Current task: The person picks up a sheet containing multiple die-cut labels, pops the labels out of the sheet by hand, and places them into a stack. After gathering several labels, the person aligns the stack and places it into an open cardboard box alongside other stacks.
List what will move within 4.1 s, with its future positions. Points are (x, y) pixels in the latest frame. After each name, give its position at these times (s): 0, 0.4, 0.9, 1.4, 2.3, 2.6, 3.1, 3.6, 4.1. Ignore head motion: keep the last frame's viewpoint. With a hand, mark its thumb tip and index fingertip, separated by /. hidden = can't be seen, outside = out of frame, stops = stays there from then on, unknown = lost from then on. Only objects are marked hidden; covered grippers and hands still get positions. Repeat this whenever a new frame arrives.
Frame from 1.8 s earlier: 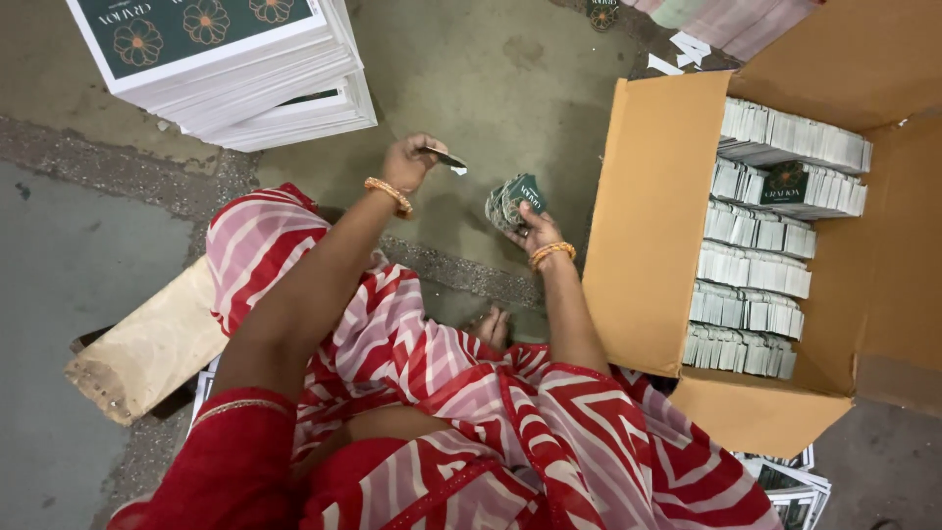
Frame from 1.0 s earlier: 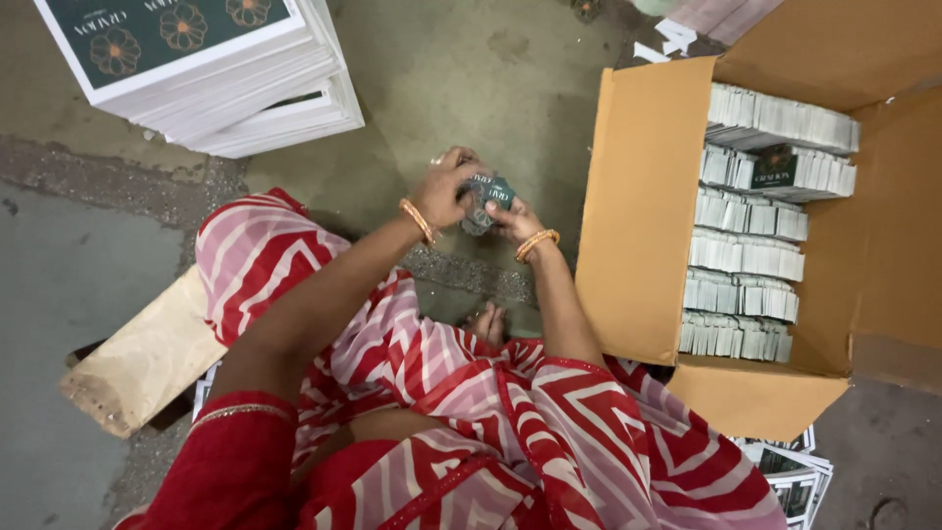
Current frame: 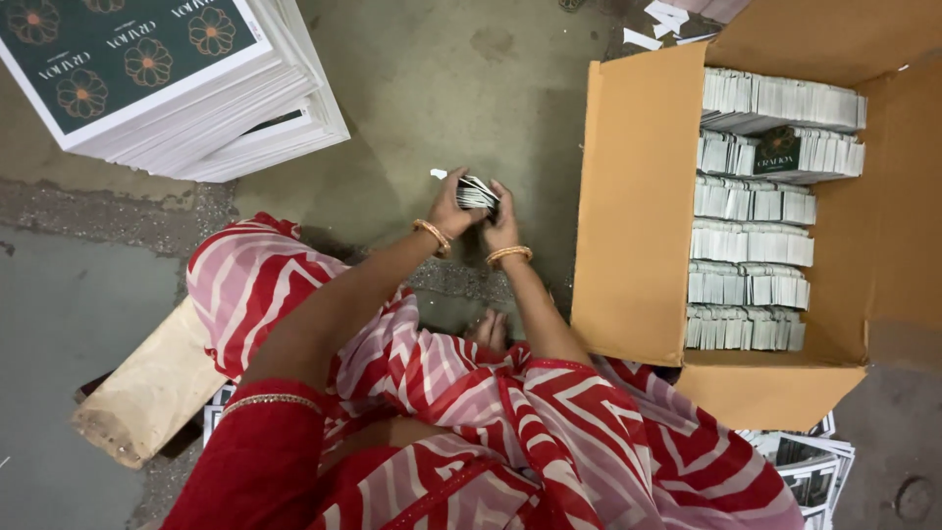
stack of dark green labels: (475, 194) (475, 202) (472, 198) (484, 202) (481, 202) (483, 208) (489, 217) (485, 210) (477, 208)
left hand: (486, 210)/(466, 168) (475, 185)/(465, 180) (445, 170)/(454, 171) (478, 192)/(476, 193) (470, 235)/(466, 174) (475, 246)/(464, 187) (490, 240)/(482, 184) (484, 237)/(469, 183) (481, 235)/(447, 157)
right hand: (479, 218)/(492, 179) (477, 216)/(486, 190) (479, 217)/(493, 194) (475, 221)/(514, 186) (483, 225)/(500, 205) (478, 226)/(500, 201) (472, 232)/(505, 192) (471, 225)/(512, 186) (480, 231)/(492, 207)

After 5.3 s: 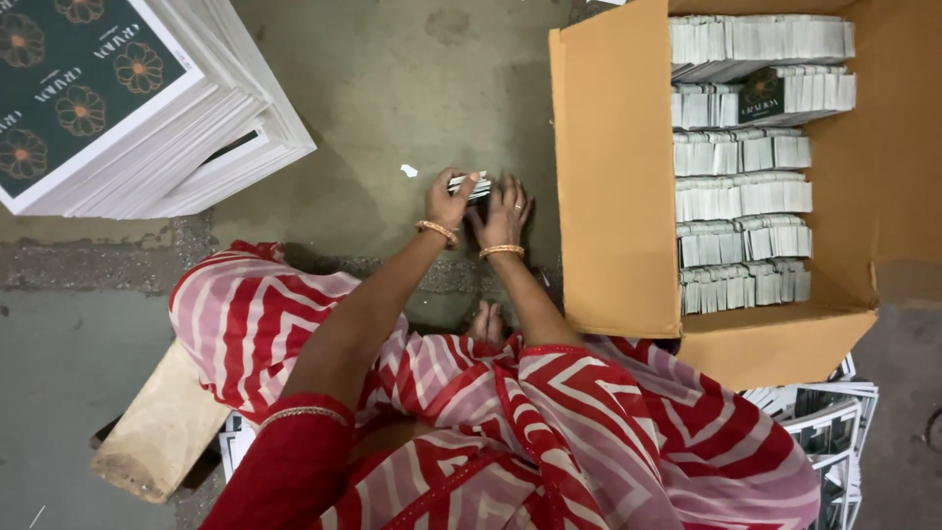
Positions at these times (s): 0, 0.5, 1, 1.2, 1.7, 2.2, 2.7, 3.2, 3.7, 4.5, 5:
stack of dark green labels: (471, 187) (467, 176) (469, 172) (467, 168) (464, 172) (468, 182) (474, 183) (475, 149) (476, 180) stops
left hand: (475, 173)/(470, 175) (464, 168)/(461, 166) (473, 171)/(464, 163) (473, 175)/(460, 160) (466, 172)/(455, 158) (474, 190)/(455, 170) (475, 205)/(462, 172) (461, 161)/(463, 158) (455, 210)/(451, 153) (477, 214)/(450, 154) (464, 217)/(459, 160)
right hand: (468, 211)/(494, 180) (472, 199)/(500, 176) (474, 199)/(492, 176) (473, 199)/(493, 175) (469, 207)/(493, 187) (472, 202)/(491, 190) (482, 196)/(498, 182) (475, 168)/(479, 165) (475, 196)/(490, 170) (472, 204)/(477, 168) (471, 208)/(499, 157)

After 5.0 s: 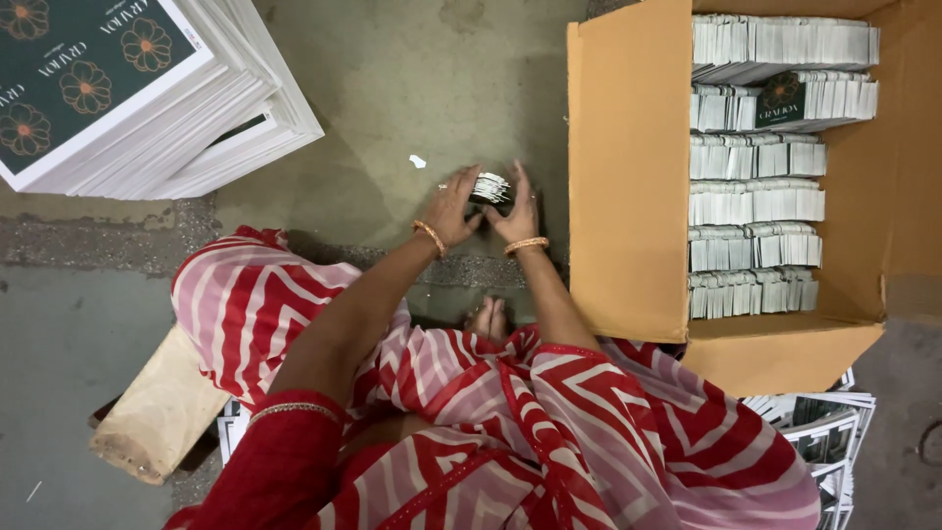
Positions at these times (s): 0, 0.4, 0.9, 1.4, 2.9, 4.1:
left hand: (478, 217)/(477, 160) (477, 218)/(473, 159) (474, 217)/(469, 161) (473, 219)/(470, 160) (475, 222)/(465, 163) (464, 225)/(457, 160)
right hand: (486, 209)/(518, 160) (503, 209)/(526, 178) (510, 190)/(513, 185) (517, 194)/(519, 168) (493, 214)/(529, 167) (486, 208)/(497, 187)

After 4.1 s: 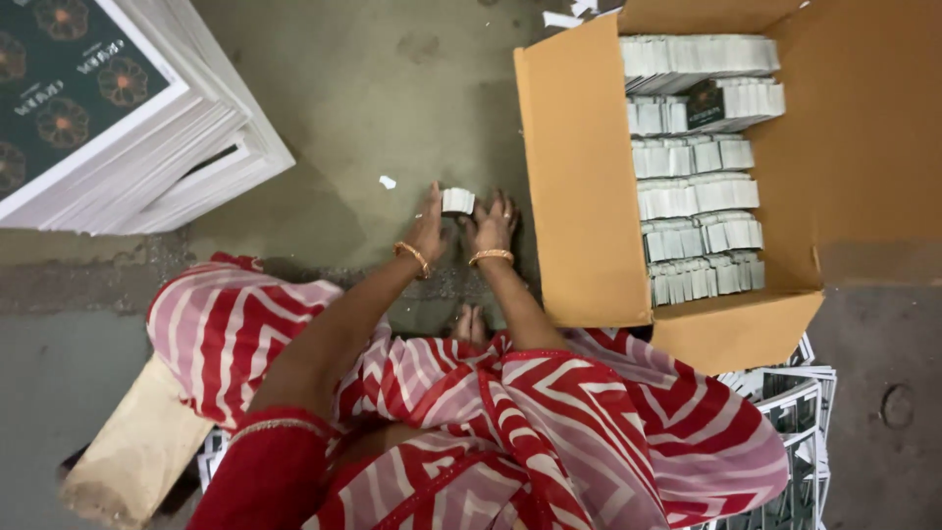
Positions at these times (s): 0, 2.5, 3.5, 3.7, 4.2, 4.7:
stack of dark green labels: (458, 202) (747, 135) (737, 157) (788, 254) (727, 363) (727, 363)
left hand: (442, 237)/(432, 176) (395, 501)/(391, 490) (326, 513)/(335, 517) (392, 481)/(401, 462) (462, 461)/(457, 436) (274, 344)/(275, 329)
right hand: (462, 221)/(472, 199) (692, 140)/(730, 147) (678, 148)/(719, 171) (636, 147)/(681, 153) (479, 142)/(520, 116) (534, 206)/(550, 182)

